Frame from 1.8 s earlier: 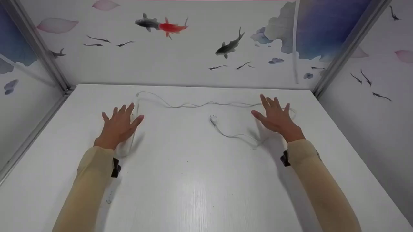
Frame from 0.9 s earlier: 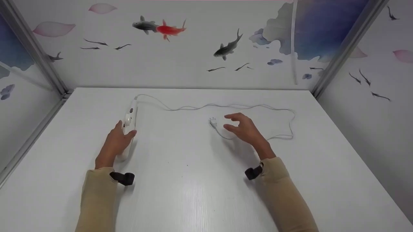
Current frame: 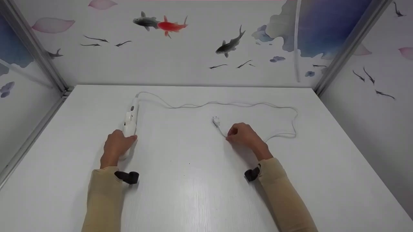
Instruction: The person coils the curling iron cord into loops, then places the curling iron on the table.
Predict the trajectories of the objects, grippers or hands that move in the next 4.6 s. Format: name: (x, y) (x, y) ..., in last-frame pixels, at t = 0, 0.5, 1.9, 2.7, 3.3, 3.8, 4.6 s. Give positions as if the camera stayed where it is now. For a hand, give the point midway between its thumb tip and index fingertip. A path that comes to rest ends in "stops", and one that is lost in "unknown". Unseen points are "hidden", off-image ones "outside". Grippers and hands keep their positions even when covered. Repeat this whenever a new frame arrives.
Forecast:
white curling iron: (130, 126) (131, 120) (157, 110) (187, 113) (184, 112) (181, 111) (185, 111)
white power cord with plug: (240, 104) (242, 104) (267, 103) (276, 102) (285, 105) (279, 104) (281, 106)
left hand: (134, 138) (132, 134) (153, 121) (176, 124) (173, 123) (171, 123) (177, 124)
right hand: (230, 138) (233, 138) (277, 126) (290, 124) (261, 109) (230, 123) (239, 128)

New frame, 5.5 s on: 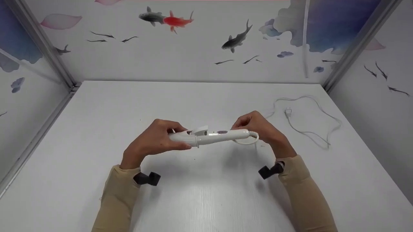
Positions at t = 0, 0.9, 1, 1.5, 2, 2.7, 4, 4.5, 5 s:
white curling iron: (206, 137) (198, 123) (197, 121) (201, 129) (206, 138) (206, 129) (199, 128) (202, 129) (207, 140)
white power cord with plug: (294, 99) (295, 104) (295, 105) (291, 107) (291, 107) (288, 111) (285, 113) (283, 115) (283, 116)
left hand: (193, 142) (186, 130) (185, 129) (186, 136) (191, 143) (196, 134) (191, 132) (194, 134) (197, 145)
right hand: (235, 133) (232, 130) (231, 134) (231, 132) (237, 127) (233, 121) (221, 140) (226, 134) (230, 131)

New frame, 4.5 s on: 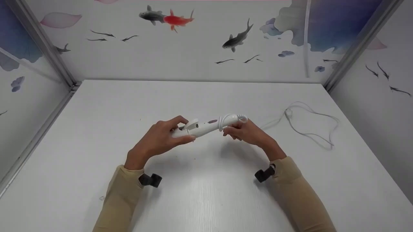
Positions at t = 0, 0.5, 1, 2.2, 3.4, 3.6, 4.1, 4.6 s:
white curling iron: (203, 128) (207, 140) (210, 140) (205, 121) (212, 139) (214, 143) (212, 139) (209, 128)
white power cord with plug: (284, 115) (284, 116) (282, 118) (281, 130) (278, 123) (278, 122) (276, 119) (280, 135)
left hand: (195, 134) (198, 145) (201, 144) (196, 127) (203, 143) (206, 147) (205, 143) (200, 132)

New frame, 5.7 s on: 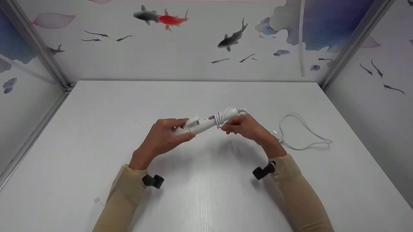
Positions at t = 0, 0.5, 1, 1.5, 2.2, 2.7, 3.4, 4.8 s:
white curling iron: (205, 124) (211, 141) (209, 138) (203, 125) (205, 126) (209, 135) (213, 145) (201, 116)
white power cord with plug: (221, 119) (228, 138) (224, 135) (216, 121) (218, 122) (224, 131) (227, 143) (213, 109)
left hand: (196, 130) (203, 144) (202, 142) (195, 132) (196, 130) (201, 139) (205, 147) (194, 124)
right hand: (226, 130) (230, 128) (227, 125) (222, 134) (221, 144) (227, 140) (229, 134) (224, 133)

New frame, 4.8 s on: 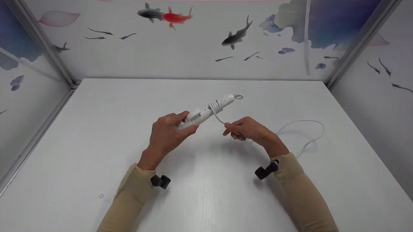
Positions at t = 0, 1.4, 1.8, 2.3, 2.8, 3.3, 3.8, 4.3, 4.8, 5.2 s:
white curling iron: (205, 114) (217, 145) (214, 136) (209, 124) (203, 116) (201, 112) (210, 122) (218, 140) (218, 145) (212, 134)
white power cord with plug: (216, 108) (229, 143) (226, 133) (219, 120) (213, 111) (211, 106) (222, 116) (229, 138) (229, 144) (223, 131)
left hand: (197, 122) (207, 145) (207, 140) (202, 131) (197, 125) (195, 120) (203, 127) (208, 143) (208, 148) (205, 139)

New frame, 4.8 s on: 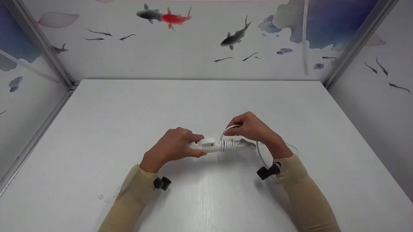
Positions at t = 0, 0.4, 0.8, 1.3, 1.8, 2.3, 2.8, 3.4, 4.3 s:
white curling iron: (217, 145) (212, 134) (207, 120) (201, 112) (202, 113) (213, 124) (219, 141) (217, 141) (208, 118)
white power cord with plug: (228, 144) (222, 131) (217, 116) (210, 107) (212, 107) (223, 119) (230, 140) (228, 139) (217, 114)
left hand: (208, 149) (205, 139) (201, 128) (195, 119) (195, 120) (204, 129) (210, 144) (210, 145) (200, 125)
right hand: (228, 134) (223, 128) (221, 130) (222, 141) (230, 134) (232, 125) (228, 126) (231, 124) (223, 133)

